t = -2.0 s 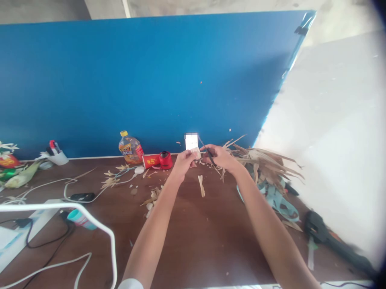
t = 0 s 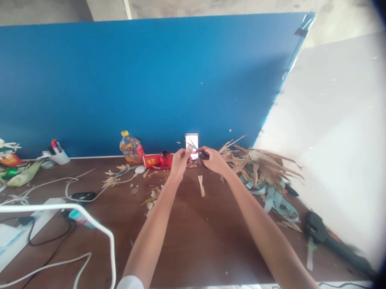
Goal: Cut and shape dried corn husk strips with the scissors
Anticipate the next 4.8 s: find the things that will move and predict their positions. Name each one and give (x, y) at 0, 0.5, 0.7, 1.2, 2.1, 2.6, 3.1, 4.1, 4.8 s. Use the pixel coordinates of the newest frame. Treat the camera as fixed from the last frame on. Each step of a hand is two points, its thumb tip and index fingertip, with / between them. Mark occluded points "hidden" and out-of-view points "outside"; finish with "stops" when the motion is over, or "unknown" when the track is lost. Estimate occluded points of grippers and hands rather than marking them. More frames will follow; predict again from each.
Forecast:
black-handled scissors: (198, 151) (205, 147) (208, 145) (205, 146) (198, 151) (201, 148) (201, 148) (201, 150) (195, 156)
small dried corn husk piece: (189, 150) (193, 150) (198, 155) (199, 156) (186, 151) (193, 152) (195, 153) (192, 151) (186, 149)
left hand: (192, 149)/(191, 155) (194, 152)/(194, 152) (195, 155)/(199, 154) (201, 157)/(201, 158) (188, 149)/(188, 156) (194, 151)/(194, 157) (195, 154)/(196, 159) (193, 150)/(195, 156) (185, 150)/(188, 155)
right hand: (199, 159)/(197, 153) (200, 154)/(200, 148) (202, 151)/(204, 147) (205, 155)/(202, 146) (199, 161)/(196, 150) (196, 156)/(199, 146) (199, 156)/(199, 146) (202, 158)/(199, 149) (195, 163)/(191, 158)

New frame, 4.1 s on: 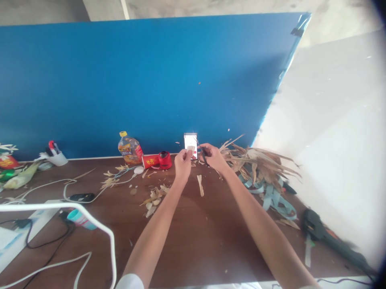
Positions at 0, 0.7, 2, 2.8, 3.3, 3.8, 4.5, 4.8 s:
black-handled scissors: (200, 149) (194, 156) (205, 158) (196, 157) (197, 156) (200, 157) (204, 150) (206, 147)
left hand: (192, 150)/(194, 156) (184, 150)/(187, 154) (195, 155)/(194, 159) (184, 145)/(185, 151) (188, 148)/(189, 155) (188, 151)/(188, 156) (190, 152)/(190, 155) (192, 151)/(189, 153)
right hand: (200, 157)/(198, 148) (194, 163)/(190, 157) (214, 162)/(207, 163) (200, 166)/(194, 163) (199, 164)/(194, 161) (205, 163)/(199, 163) (211, 157)/(207, 160) (203, 154)/(202, 150)

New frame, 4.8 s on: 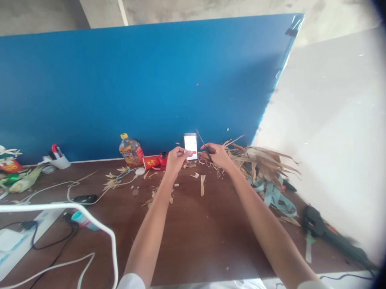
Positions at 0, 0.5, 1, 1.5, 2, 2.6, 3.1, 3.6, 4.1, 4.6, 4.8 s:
black-handled scissors: (205, 147) (200, 148) (204, 147) (200, 150) (197, 150) (197, 152) (196, 154) (196, 155) (197, 155) (199, 150) (201, 147)
small dried corn husk piece: (189, 153) (193, 156) (197, 157) (196, 156) (193, 157) (187, 152) (188, 151) (186, 149) (185, 149) (191, 152) (196, 153)
left hand: (191, 152)/(189, 153) (194, 154)/(194, 155) (200, 158)/(199, 161) (200, 156)/(199, 156) (199, 159)/(198, 158) (191, 150)/(188, 153) (191, 149)/(188, 151) (188, 147)/(189, 150) (185, 148)/(187, 148) (193, 151)/(189, 152) (196, 152)/(193, 155)
right hand: (202, 154)/(201, 150) (198, 156)/(197, 149) (199, 156)/(199, 148) (198, 160)/(196, 151) (201, 159)/(197, 152) (199, 163)/(194, 154) (199, 163)/(192, 155) (197, 164)/(192, 158) (203, 162)/(194, 159) (196, 157)/(195, 149) (197, 154)/(198, 146)

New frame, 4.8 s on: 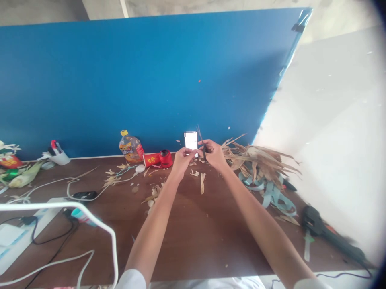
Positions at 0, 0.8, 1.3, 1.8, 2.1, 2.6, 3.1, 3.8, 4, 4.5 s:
black-handled scissors: (203, 144) (201, 147) (194, 153) (198, 150) (200, 148) (196, 153) (199, 151) (200, 146) stops
small dried corn husk piece: (197, 151) (189, 151) (187, 149) (188, 148) (187, 148) (190, 151) (188, 151) (196, 155) stops
left hand: (197, 150)/(194, 153) (192, 149)/(192, 152) (191, 147)/(190, 152) (191, 147)/(190, 150) (189, 147)/(188, 152) (192, 151)/(192, 154) (190, 150)/(191, 153) (198, 157)/(199, 159) (196, 153)/(197, 156) (198, 155)/(198, 160)
right hand: (198, 152)/(199, 144) (201, 155)/(199, 144) (197, 161)/(190, 155) unknown

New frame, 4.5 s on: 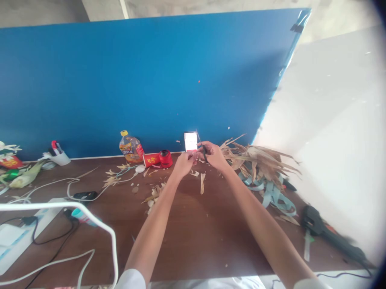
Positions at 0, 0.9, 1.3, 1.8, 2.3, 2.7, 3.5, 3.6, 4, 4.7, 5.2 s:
black-handled scissors: (202, 146) (199, 147) (202, 144) (195, 150) (184, 161) (204, 140) (199, 145) stops
left hand: (197, 155)/(197, 160) (192, 153)/(192, 153) (198, 152)/(196, 152) (193, 160)/(195, 157) unknown
right hand: (200, 155)/(196, 145) (198, 153)/(197, 146) (200, 152)/(200, 144) (202, 157)/(195, 152) (195, 162)/(187, 158) (205, 148)/(202, 139) (205, 153)/(198, 144) (205, 154)/(197, 145) (202, 154)/(197, 148) (205, 156)/(197, 145) (204, 156)/(197, 146)

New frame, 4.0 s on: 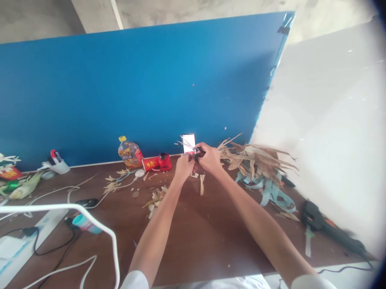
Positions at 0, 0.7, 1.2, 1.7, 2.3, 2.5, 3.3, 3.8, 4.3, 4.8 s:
black-handled scissors: (194, 149) (196, 149) (196, 148) (197, 146) (196, 146) (195, 147) (201, 141) stops
left hand: (193, 159)/(196, 162) (195, 158)/(196, 157) (195, 157)/(196, 155) (193, 154)/(195, 154) (190, 153)/(193, 152) (190, 153)/(193, 152) (196, 151)/(196, 151) (195, 153)/(197, 155) (195, 154)/(194, 156) (193, 155)/(194, 156)

